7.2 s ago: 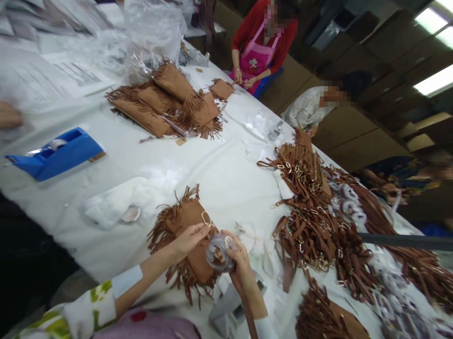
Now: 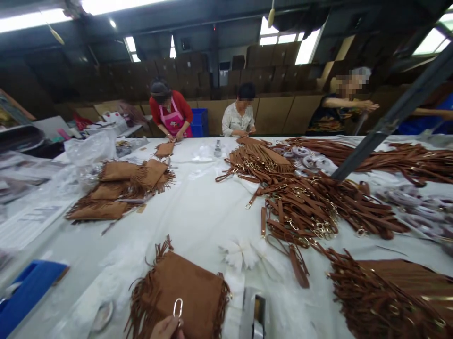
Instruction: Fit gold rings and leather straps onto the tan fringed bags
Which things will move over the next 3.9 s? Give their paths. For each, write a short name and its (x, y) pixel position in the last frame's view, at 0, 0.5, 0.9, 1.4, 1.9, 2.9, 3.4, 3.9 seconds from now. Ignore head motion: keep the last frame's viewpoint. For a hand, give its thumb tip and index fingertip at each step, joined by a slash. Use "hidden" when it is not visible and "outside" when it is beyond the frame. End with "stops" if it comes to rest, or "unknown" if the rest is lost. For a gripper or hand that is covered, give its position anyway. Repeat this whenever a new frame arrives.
white-wrapped coiled strap with gold clasp: hidden hidden hidden outside outside (173, 334) (174, 337) hidden

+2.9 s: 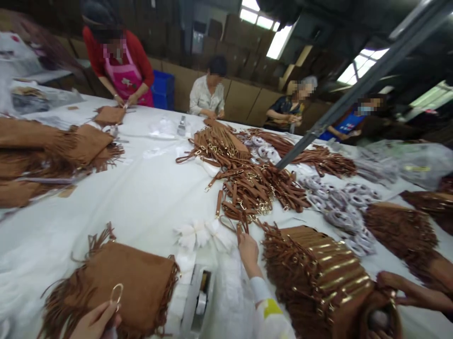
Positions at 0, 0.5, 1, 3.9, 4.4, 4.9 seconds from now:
left hand: (121, 301)/(119, 314) (157, 243)/(153, 235) (213, 207)/(208, 201) unknown
right hand: (242, 235)/(240, 238) (291, 264)/(287, 270) (302, 213)/(299, 212) (279, 184)/(275, 182) (273, 178)/(274, 179) (304, 167)/(301, 167)

